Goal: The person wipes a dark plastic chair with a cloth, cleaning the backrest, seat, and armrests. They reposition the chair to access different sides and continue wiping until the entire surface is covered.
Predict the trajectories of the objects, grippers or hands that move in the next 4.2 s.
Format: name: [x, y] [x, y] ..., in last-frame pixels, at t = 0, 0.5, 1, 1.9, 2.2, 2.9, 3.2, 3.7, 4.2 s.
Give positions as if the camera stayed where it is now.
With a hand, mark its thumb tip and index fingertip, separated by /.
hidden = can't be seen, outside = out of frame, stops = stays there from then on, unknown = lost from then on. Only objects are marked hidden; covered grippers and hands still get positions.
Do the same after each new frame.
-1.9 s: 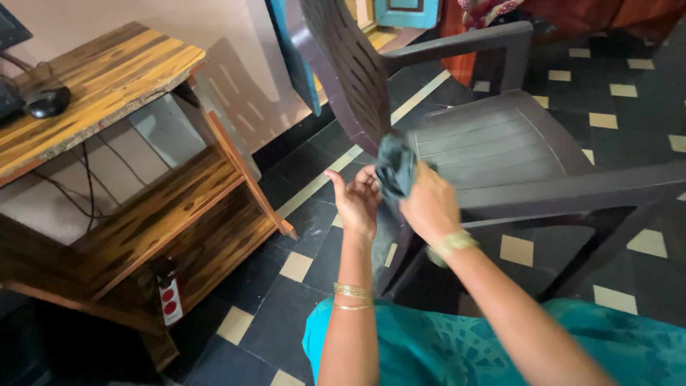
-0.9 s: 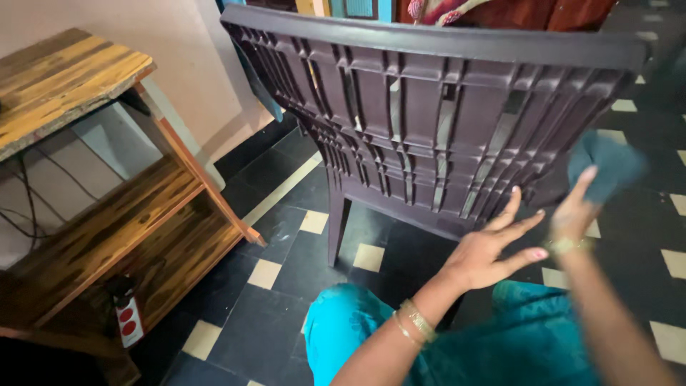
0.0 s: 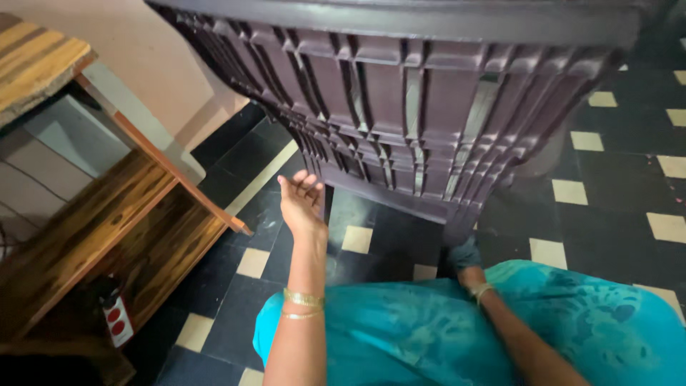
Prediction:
dark brown plastic armchair: [397, 123] [397, 123] [397, 123] [397, 123] [397, 123] [397, 123] [397, 123] [397, 123] [366, 108]
grey-green cloth: [464, 255] [465, 237] [453, 256] [500, 198] [452, 227] [466, 190] [521, 86] [517, 148] [509, 53]
left hand: [280, 180]/[305, 177] [272, 183]/[293, 182] [275, 180]/[294, 179] [267, 184]/[283, 183] [266, 183]/[283, 182] [269, 183]/[286, 182] [268, 185]/[284, 185] [275, 182]/[291, 182] [295, 177]/[311, 176]
right hand: [455, 256]/[458, 250] [457, 240]/[464, 235] [443, 255]/[451, 251] [461, 219]/[489, 204] [455, 243]/[461, 217] [456, 213]/[454, 191] [456, 134]/[501, 94] [475, 177]/[500, 148] [435, 69]/[488, 39]

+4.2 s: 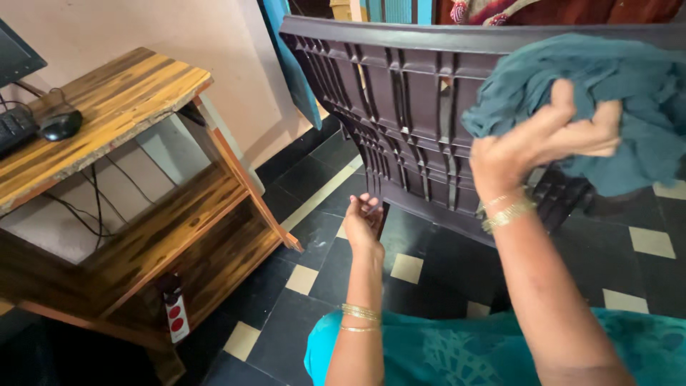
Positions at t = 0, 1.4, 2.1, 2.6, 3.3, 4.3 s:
dark brown plastic armchair: [445, 139] [562, 167] [615, 168] [622, 172] [434, 184] [407, 225]
grey-green cloth: [584, 96] outside [647, 203] [618, 238] [429, 246] [422, 130]
left hand: [352, 197]/[367, 197] [439, 191]/[422, 164] [461, 191]/[443, 171] [464, 201]/[441, 184] [346, 217]/[317, 190] [352, 230]/[325, 212]
right hand: [506, 107]/[564, 83] [629, 80]/[667, 38] outside [573, 240]/[592, 230] [445, 255]/[452, 218] [399, 152]/[383, 130]

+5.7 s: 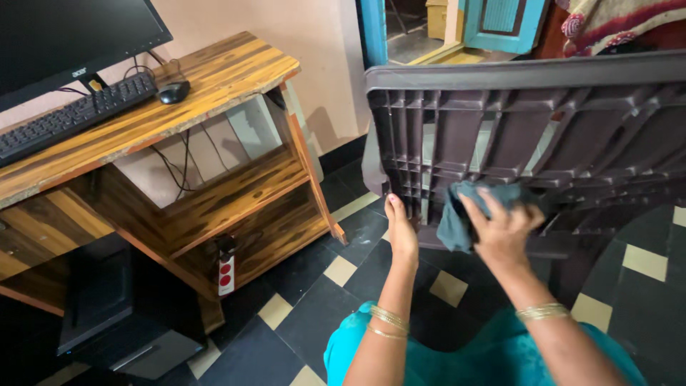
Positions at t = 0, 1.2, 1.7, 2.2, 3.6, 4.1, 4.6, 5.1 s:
grey-green cloth: [477, 211] [515, 209] [535, 202] [510, 224] [539, 214] [521, 237] [524, 230] [514, 240]
left hand: [392, 197]/[394, 191] [383, 200]/[392, 203] [388, 201]/[394, 206] [395, 204]/[400, 209] [404, 207]/[405, 212] [406, 208]/[407, 212] [412, 211]/[412, 214] [413, 209]/[414, 213]
right hand: [460, 212]/[461, 197] [493, 228]/[484, 218] [522, 221]/[540, 193] [515, 222]/[533, 207] [537, 222]/[548, 209] [540, 223]/[555, 214] [528, 222]/[545, 210] [531, 225]/[551, 215]

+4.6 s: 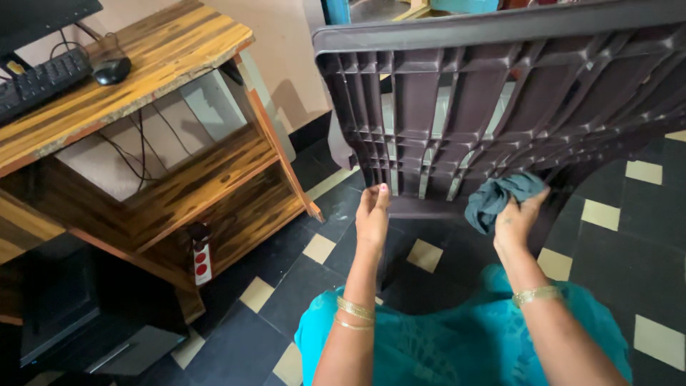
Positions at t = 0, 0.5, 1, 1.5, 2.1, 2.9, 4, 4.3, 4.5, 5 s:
dark brown plastic armchair: [477, 129] [475, 125] [475, 130] [468, 130] [464, 130] [455, 145] stops
grey-green cloth: [499, 198] [490, 209] [543, 181] [531, 192] [538, 197] [494, 210] [381, 211] [388, 198] [373, 230] [388, 216]
left hand: [384, 184]/[386, 187] [386, 183]/[388, 187] [386, 181]/[389, 183] [388, 180]/[391, 183] [396, 179]/[398, 182] [336, 174]/[341, 172] [274, 188]/[287, 183] [270, 186]/[281, 180] [272, 186]/[282, 181] [270, 195]/[281, 191]
right hand: [503, 191]/[521, 178] [506, 193]/[526, 182] [535, 186]/[563, 175] [537, 190]/[552, 178] [553, 190]/[567, 176] [499, 203]/[522, 201] [389, 221]/[397, 207] [380, 219]/[378, 206] [381, 237]/[373, 228] [385, 229]/[376, 224]

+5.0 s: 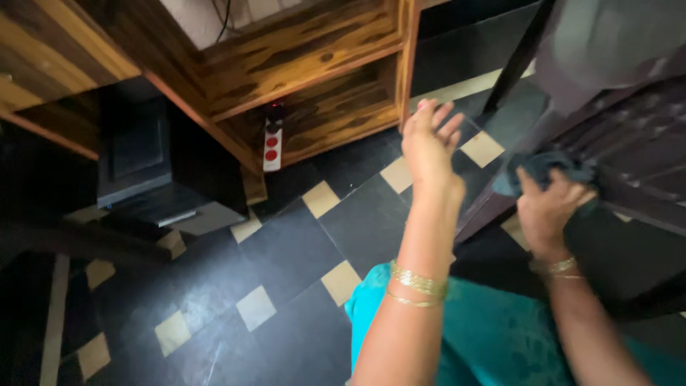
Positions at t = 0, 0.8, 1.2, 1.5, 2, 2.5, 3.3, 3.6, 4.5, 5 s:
dark brown plastic armchair: [611, 118] [611, 118] [611, 118] [611, 118] [611, 118] outside outside outside outside outside
grey-green cloth: [541, 174] [534, 201] [543, 197] [552, 194] [669, 237] outside outside outside outside outside
left hand: [423, 103]/[433, 100] [471, 103]/[480, 103] [466, 104]/[476, 105] [464, 104]/[473, 103] [538, 102]/[527, 104] [604, 135]/[556, 101] [596, 133]/[552, 102] [601, 132]/[562, 108] [605, 129]/[551, 102] [599, 132]/[552, 100]
right hand: [527, 189]/[518, 178] [496, 213]/[499, 209] [470, 228]/[467, 219] [560, 217]/[548, 203] [666, 246]/[673, 238] outside outside outside outside outside

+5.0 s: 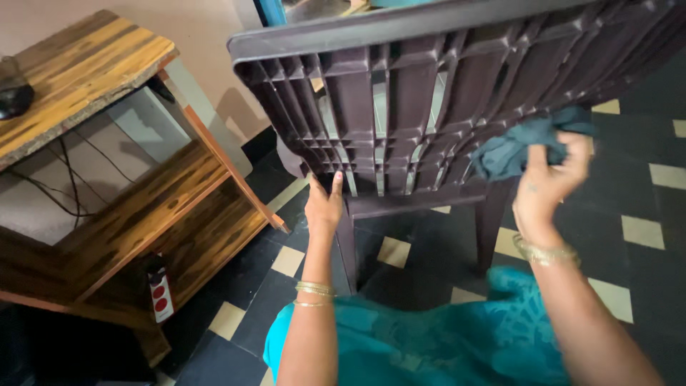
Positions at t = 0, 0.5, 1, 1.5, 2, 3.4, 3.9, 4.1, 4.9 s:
grey-green cloth: [525, 145] [483, 165] [492, 160] [485, 168] [475, 185] [495, 169] [485, 180] [477, 179] [491, 167]
left hand: [340, 172]/[313, 166] [342, 175]/[315, 165] [344, 173]/[312, 164] [347, 176]/[313, 164] [350, 176]/[313, 168] [354, 177]/[315, 166] stops
right hand: [526, 150]/[538, 147] [494, 163]/[501, 154] [493, 160]/[505, 156] [486, 154]/[499, 147] [486, 163]/[495, 151] [493, 166]/[505, 150] [497, 164]/[503, 149] [493, 167]/[502, 154] [505, 151]/[516, 142]

